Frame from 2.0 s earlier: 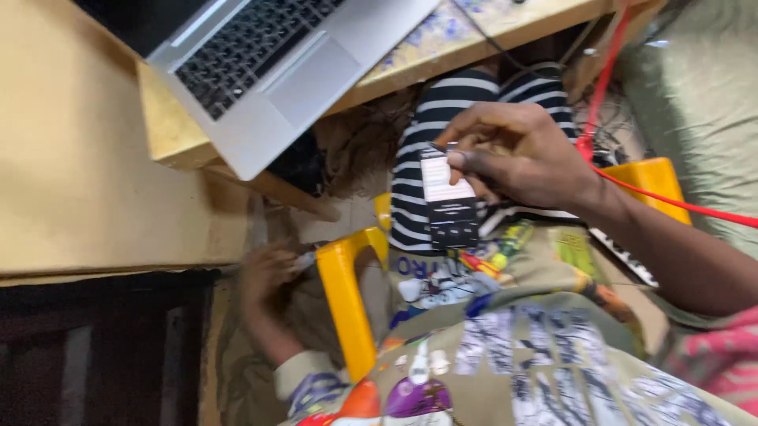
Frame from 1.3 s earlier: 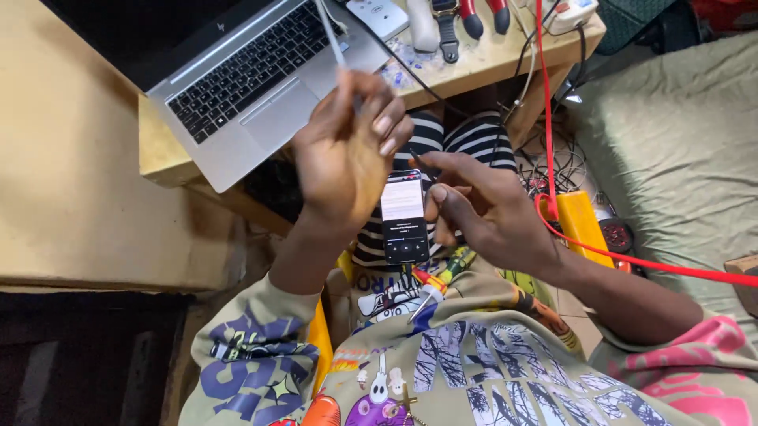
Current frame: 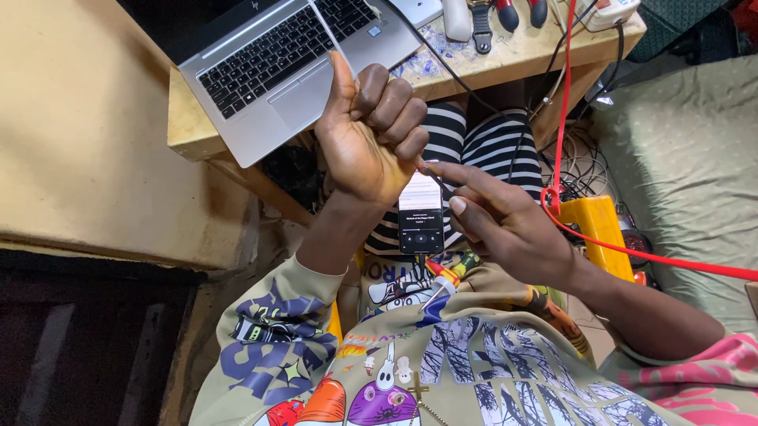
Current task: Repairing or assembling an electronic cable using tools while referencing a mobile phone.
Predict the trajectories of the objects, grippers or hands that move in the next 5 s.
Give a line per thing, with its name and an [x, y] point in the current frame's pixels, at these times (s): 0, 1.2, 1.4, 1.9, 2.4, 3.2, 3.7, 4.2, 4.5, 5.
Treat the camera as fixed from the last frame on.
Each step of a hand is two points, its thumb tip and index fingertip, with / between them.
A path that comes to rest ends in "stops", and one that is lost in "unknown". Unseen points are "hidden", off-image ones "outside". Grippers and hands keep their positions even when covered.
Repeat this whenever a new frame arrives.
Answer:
white translucent zip tie: [338, 47] [339, 44] [332, 46] hidden hidden [339, 48] [351, 51] [340, 49] [348, 48] [341, 63]
screwdriver with red and black handle: [445, 187] [446, 179] [447, 176] [458, 173] [465, 179] [450, 183] [449, 178] [434, 173] [437, 174] [451, 178]
left hand: [327, 56]/[358, 116] [331, 54]/[358, 76] [323, 53]/[354, 94] [311, 55]/[342, 108] [314, 54]/[347, 101] [327, 61]/[356, 108] [337, 64]/[365, 113] [329, 62]/[358, 109] [334, 63]/[364, 115] [350, 65]/[375, 119]
right hand: [453, 208]/[425, 168] [461, 191]/[448, 171] [460, 189]/[450, 164] [461, 185]/[453, 162] [455, 183]/[459, 165] [452, 189]/[455, 175] [454, 195]/[458, 177] [438, 192]/[442, 181] [444, 191]/[448, 181] [456, 194]/[459, 177]

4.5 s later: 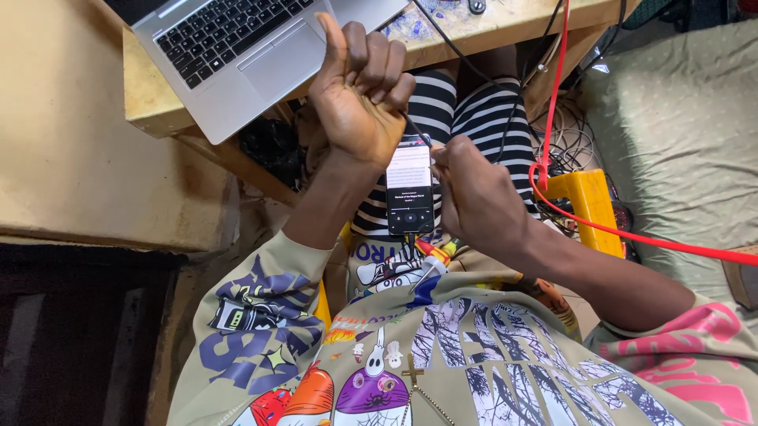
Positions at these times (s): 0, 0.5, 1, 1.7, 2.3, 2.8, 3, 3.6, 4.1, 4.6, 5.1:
white translucent zip tie: [330, 7] [324, 25] [318, 40] [359, 61] [395, 74] [392, 77] [386, 80] [389, 81] [388, 85] [388, 93] [382, 92]
screwdriver with red and black handle: [431, 149] [446, 153] [462, 168] [463, 162] [478, 148] [486, 143] [484, 144] [477, 148] [473, 149] [490, 145] [484, 147]
left hand: [316, 24]/[351, 85] [333, 27]/[363, 89] [305, 55]/[335, 105] [350, 69]/[379, 85] [403, 92]/[422, 92] [421, 108]/[433, 106] [424, 114]/[430, 111] [426, 114]/[430, 118] [426, 116]/[423, 120] [429, 126]/[428, 126] [421, 130]/[426, 124]
right hand: [438, 168]/[443, 157] [452, 171]/[455, 152] [429, 190]/[460, 179] [437, 178]/[459, 167] [448, 159]/[451, 155] [452, 151]/[459, 153] [452, 149]/[459, 153] [450, 156]/[464, 159] [455, 154]/[462, 159] [455, 163]/[467, 174] [451, 166]/[460, 172]

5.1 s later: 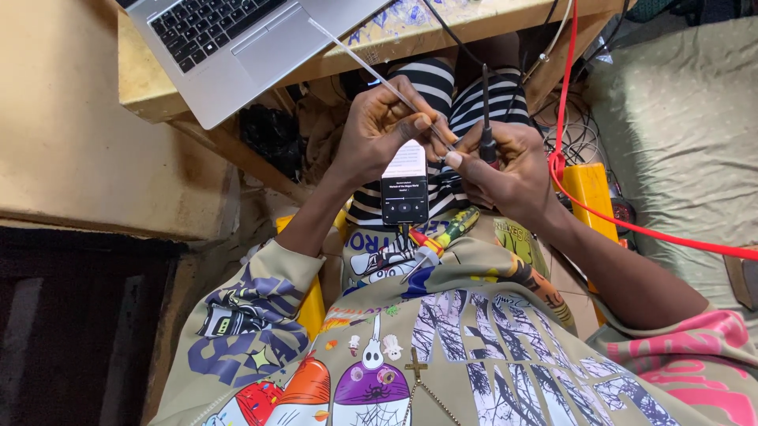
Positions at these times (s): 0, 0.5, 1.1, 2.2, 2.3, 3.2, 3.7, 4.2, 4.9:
white translucent zip tie: [384, 82] [382, 81] [382, 84] [382, 86] [383, 86] [388, 87] [383, 91] [386, 90] [383, 102]
screwdriver with red and black handle: [487, 141] [489, 142] [486, 143] [491, 132] [489, 132] [491, 136] [484, 126] [477, 134] [487, 127]
left hand: [423, 122]/[428, 115] [428, 119]/[431, 116] [430, 118]/[427, 118] [431, 112]/[425, 115] [429, 111]/[425, 114] [431, 113]/[426, 116] [431, 115]/[427, 118] [435, 125]/[436, 122] [435, 134]/[438, 128]
right hand: [453, 160]/[462, 166] [458, 150]/[467, 163] [460, 147]/[465, 158] [468, 141]/[468, 164] [468, 141]/[466, 164] [468, 146]/[473, 163] [467, 138]/[470, 157] [457, 146]/[460, 167] [466, 144]/[469, 166]

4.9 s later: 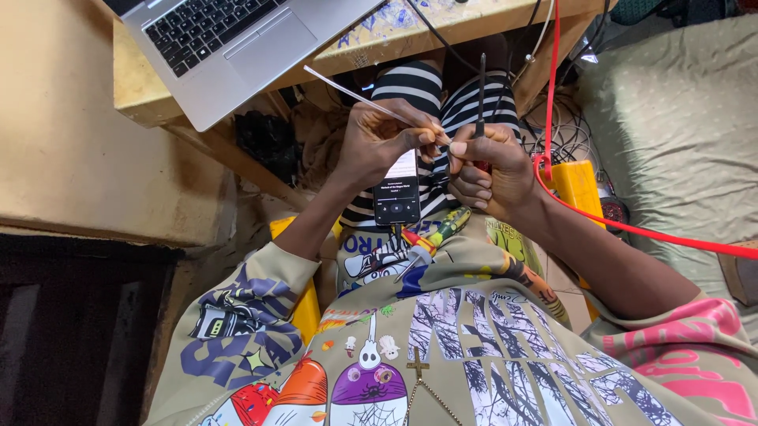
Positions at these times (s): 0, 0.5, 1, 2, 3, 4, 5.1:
white translucent zip tie: [377, 106] [377, 107] [377, 101] [380, 69] [332, 51] [338, 54] [338, 54]
screwdriver with red and black handle: [480, 129] [479, 128] [477, 138] [467, 135] [452, 155] [450, 153] [444, 146]
left hand: [429, 137]/[432, 131] [429, 134]/[434, 127] [418, 118]/[421, 112] [388, 89]/[414, 87] [341, 67]/[363, 74] [359, 71]/[378, 78] [358, 76]/[377, 81]
right hand: [460, 146]/[463, 167] [462, 141]/[467, 165] [481, 127]/[464, 161] [449, 143]/[443, 161] [438, 150]/[426, 150] [440, 155]/[434, 146] [447, 153]/[437, 147]

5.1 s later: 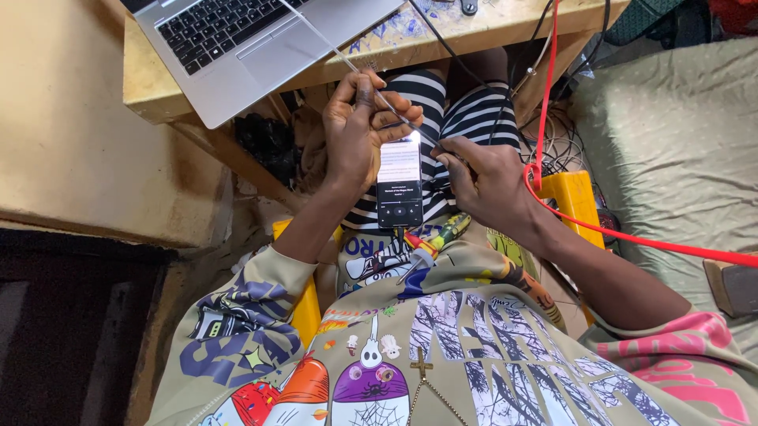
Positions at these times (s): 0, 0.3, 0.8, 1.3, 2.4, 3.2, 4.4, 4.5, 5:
white translucent zip tie: [343, 58] [339, 59] [347, 60] [345, 60] [355, 66] [358, 66] [365, 65] [365, 64] [325, 53]
screwdriver with red and black handle: [445, 150] [447, 152] [448, 156] [450, 157] [456, 157] [453, 158] [443, 147] [442, 146] [434, 166]
left hand: [363, 79]/[381, 86] [369, 84]/[387, 90] [367, 85]/[385, 90] [372, 87]/[391, 95] [379, 95]/[395, 102] [384, 100]/[400, 109] [389, 97]/[409, 98] [391, 97]/[412, 90] [324, 65]/[357, 70]
right hand: [448, 158]/[438, 151] [445, 157]/[437, 157] [445, 159]/[437, 158] [446, 161]/[440, 159] [451, 160]/[442, 158] [449, 162]/[444, 158] [445, 158]/[448, 166] [444, 157]/[447, 164] [434, 172]/[432, 189]

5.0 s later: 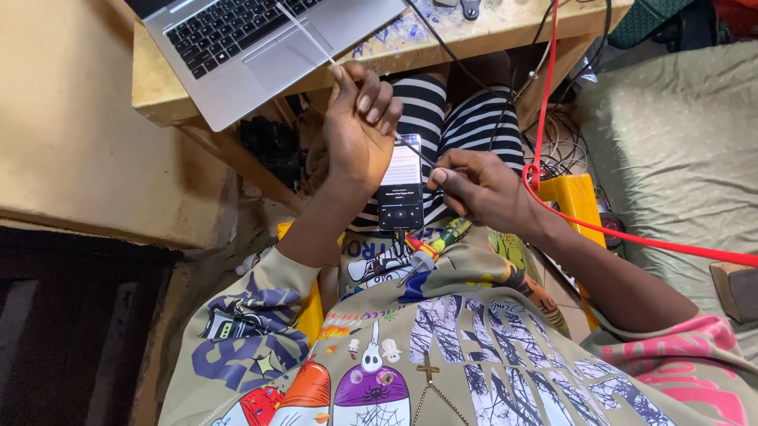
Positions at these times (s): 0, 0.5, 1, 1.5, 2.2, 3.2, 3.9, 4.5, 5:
white translucent zip tie: [328, 57] [339, 55] [329, 56] [341, 54] [334, 52] [357, 58] [340, 57] [331, 51] [329, 58]
screwdriver with red and black handle: [436, 168] [433, 176] [417, 181] [418, 179] [415, 178] [422, 182] [425, 176] [419, 188] [413, 189]
left hand: [327, 68]/[359, 73] [333, 67]/[361, 102] [323, 70]/[348, 113] [329, 74]/[357, 117] [325, 70]/[351, 113] [346, 79]/[366, 124] [335, 71]/[366, 98] [328, 65]/[348, 108] [324, 73]/[344, 123]
right hand: [437, 174]/[434, 190] [436, 181]/[430, 197] [419, 186]/[420, 198] [420, 186]/[419, 197] [413, 189]/[418, 182] [420, 191]/[424, 181] [427, 187]/[427, 174] [420, 197]/[416, 197] [414, 200]/[414, 205]

